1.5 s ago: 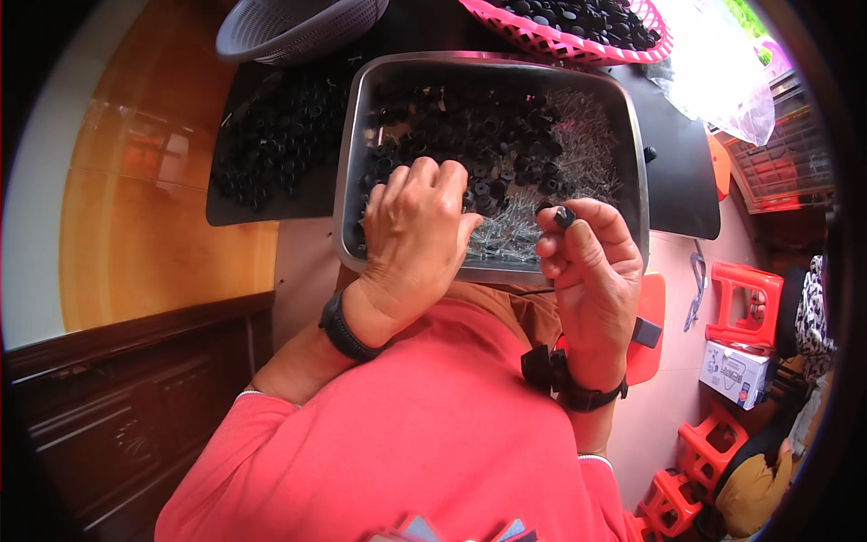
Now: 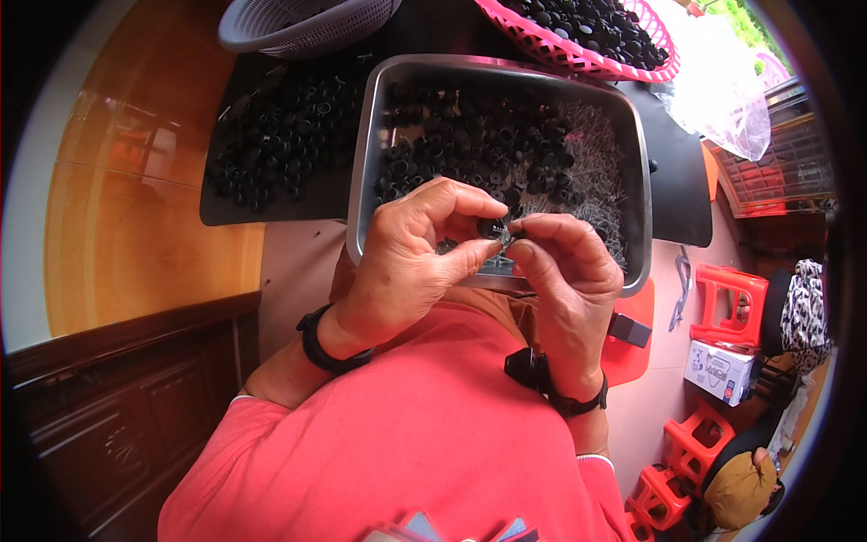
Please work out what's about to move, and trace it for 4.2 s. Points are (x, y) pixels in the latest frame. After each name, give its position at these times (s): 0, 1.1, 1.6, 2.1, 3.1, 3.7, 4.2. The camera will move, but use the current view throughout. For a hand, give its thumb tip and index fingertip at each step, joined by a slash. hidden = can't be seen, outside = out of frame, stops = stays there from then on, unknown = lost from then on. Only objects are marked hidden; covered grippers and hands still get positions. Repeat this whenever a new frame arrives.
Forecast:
small black plastic insert with wire spring: (515, 236) (511, 236) (508, 228) (506, 223) (505, 225) (499, 221) (491, 217)
left hand: (487, 250)/(499, 212) (486, 245)/(495, 211) (491, 237)/(501, 208) (488, 231)/(496, 206) (491, 232)/(500, 193) (493, 241)/(497, 195) (485, 235)/(495, 190)
right hand: (519, 250)/(528, 224) (512, 256)/(523, 237) (525, 238)/(521, 225) (530, 223)/(525, 221) (518, 231)/(518, 225) (510, 227)/(515, 219) (496, 226)/(500, 201)

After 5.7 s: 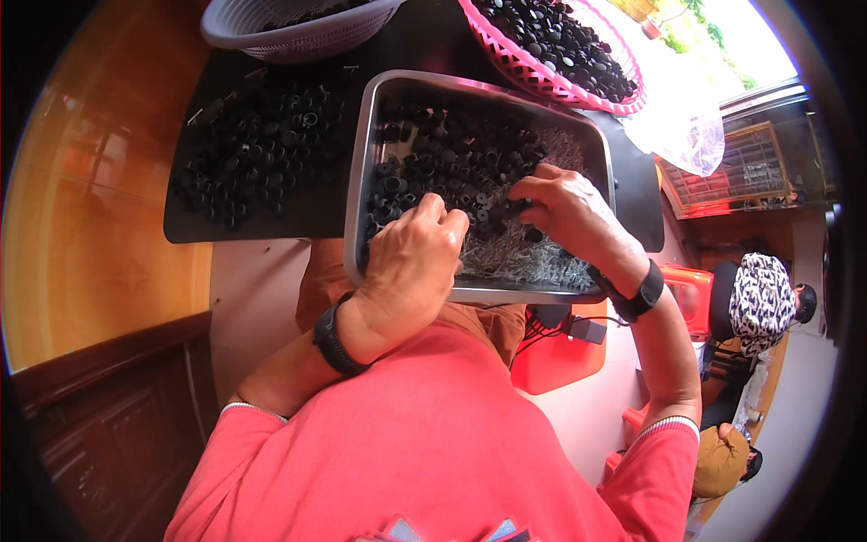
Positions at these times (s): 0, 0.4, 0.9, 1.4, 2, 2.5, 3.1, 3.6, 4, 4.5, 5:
small black plastic insert: hidden hidden (500, 231) (504, 241) (508, 257) (504, 255) (523, 250) (525, 227) (601, 224) (551, 231) (549, 226)
thin metal wire spring: hidden hidden hidden (529, 235) (516, 256) (528, 253) (524, 245) (570, 227) (599, 216) hidden hidden
left hand: (451, 259)/(455, 234) (453, 251)/(457, 232) (500, 235)/(504, 222) (503, 246)/(507, 231) (496, 265)/(509, 241) (498, 265)/(507, 227) (515, 248)/(524, 227) (513, 227)/(519, 209) (500, 238)/(494, 209) (521, 265)/(527, 240) (522, 262)/(527, 243)
right hand: (527, 216)/(518, 196) (514, 219)/(505, 202) (530, 256)/(538, 245) (543, 244)/(537, 236) (531, 264)/(527, 257) (535, 263)/(535, 253) (521, 263)/(535, 250) (517, 244)/(532, 220) (601, 231)/(600, 217) (559, 234)/(562, 230) (554, 228)/(546, 228)

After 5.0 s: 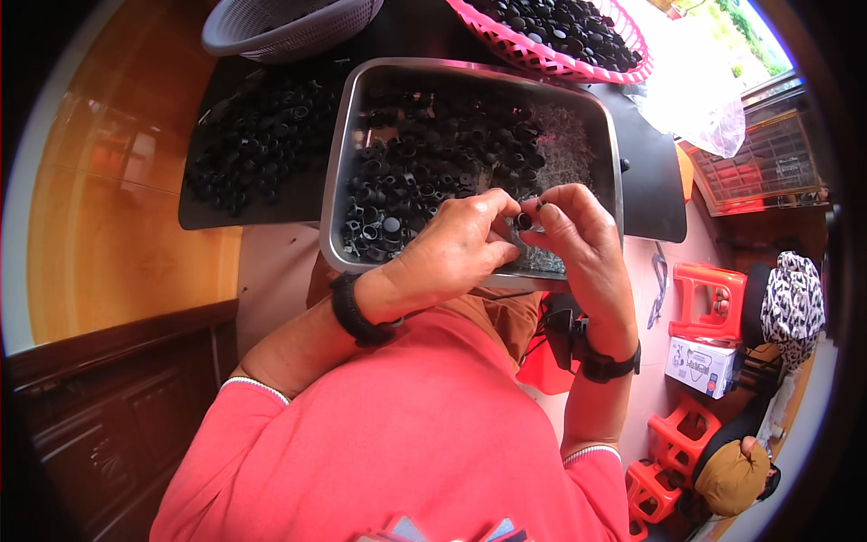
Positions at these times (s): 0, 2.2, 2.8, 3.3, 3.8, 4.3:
small black plastic insert: (539, 206) (477, 225) (477, 220) (477, 209) stops
round black plastic cap: (523, 221) (465, 214) (470, 216) (471, 208) stops
left hand: (512, 246)/(520, 226) (454, 227)/(463, 198) (456, 228)/(464, 203) (461, 217)/(453, 177) (462, 214)/(447, 171) (460, 214)/(445, 173)
right hand: (544, 208)/(538, 209) (484, 231)/(487, 221) (500, 218)/(492, 218) (500, 209)/(490, 211) (498, 212)/(497, 219) (495, 213)/(493, 213)

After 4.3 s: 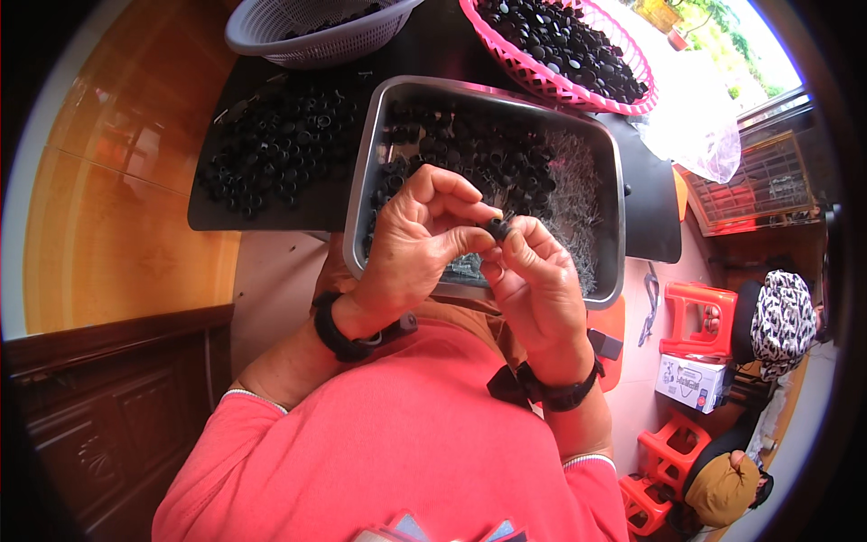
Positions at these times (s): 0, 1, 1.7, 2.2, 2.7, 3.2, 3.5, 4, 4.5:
left hand: (485, 231)/(473, 192) (478, 239)/(469, 196) (484, 244)/(476, 202) (488, 245)/(478, 214) (495, 251)/(484, 214) (503, 269)/(483, 216) (503, 274)/(480, 215) (490, 250)/(479, 190) (483, 244)/(493, 217)
right hand: (518, 232)/(514, 232) (516, 245)/(514, 228) (523, 243)/(515, 227) (519, 245)/(513, 224) (527, 243)/(520, 220) (519, 252)/(512, 221) (519, 256)/(513, 225) (514, 249)/(522, 224) (498, 257)/(515, 232)

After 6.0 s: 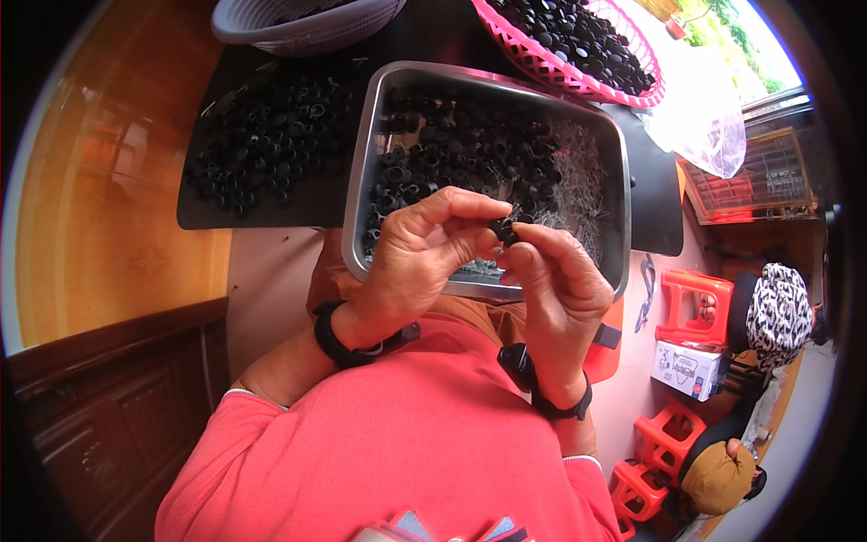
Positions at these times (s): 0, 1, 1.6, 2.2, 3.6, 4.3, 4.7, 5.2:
small black plastic insert: (505, 232) (513, 243) (507, 229) (517, 223) (401, 259) hidden hidden (660, 282)
round black plastic cap: (503, 229) (513, 241) (507, 229) (517, 223) (401, 259) hidden hidden (660, 282)
left hand: (489, 239)/(505, 205) (497, 248)/(501, 194) (509, 251)/(497, 196) (505, 229)/(515, 199) (403, 274)/(411, 238) (491, 357)/(504, 297) (555, 360)/(565, 307) (481, 250)/(481, 208)
right hand: (512, 253)/(520, 231) (531, 248)/(528, 246) (514, 235)/(524, 220) (541, 236)/(535, 225) (450, 381)/(452, 364) (485, 378)/(486, 348) (549, 374)/(567, 349) (657, 296)/(666, 270)

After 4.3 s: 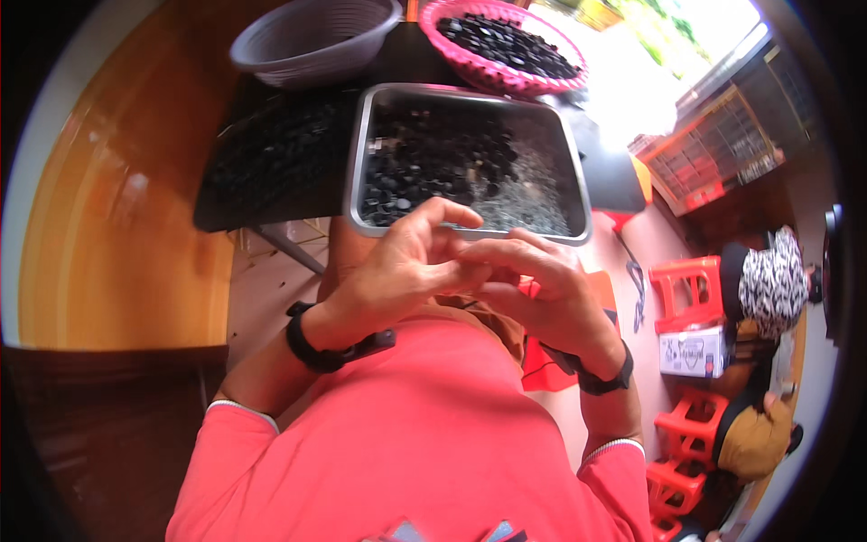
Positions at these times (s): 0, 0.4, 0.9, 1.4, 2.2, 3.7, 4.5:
small black plastic insert: hidden hidden hidden hidden hidden (447, 173) (485, 188)
left hand: (479, 266)/(480, 224) (538, 268)/(536, 235) (456, 204)/(452, 177) (450, 222)/(450, 183) (445, 221)/(454, 203) (447, 176)/(440, 165) (489, 201)/(491, 181)
right hand: (480, 294)/(472, 254) (538, 286)/(545, 254) (612, 206)/(613, 185) (583, 68)/(579, 70) (524, 172)/(517, 159) (508, 217)/(516, 205) (514, 197)/(515, 177)

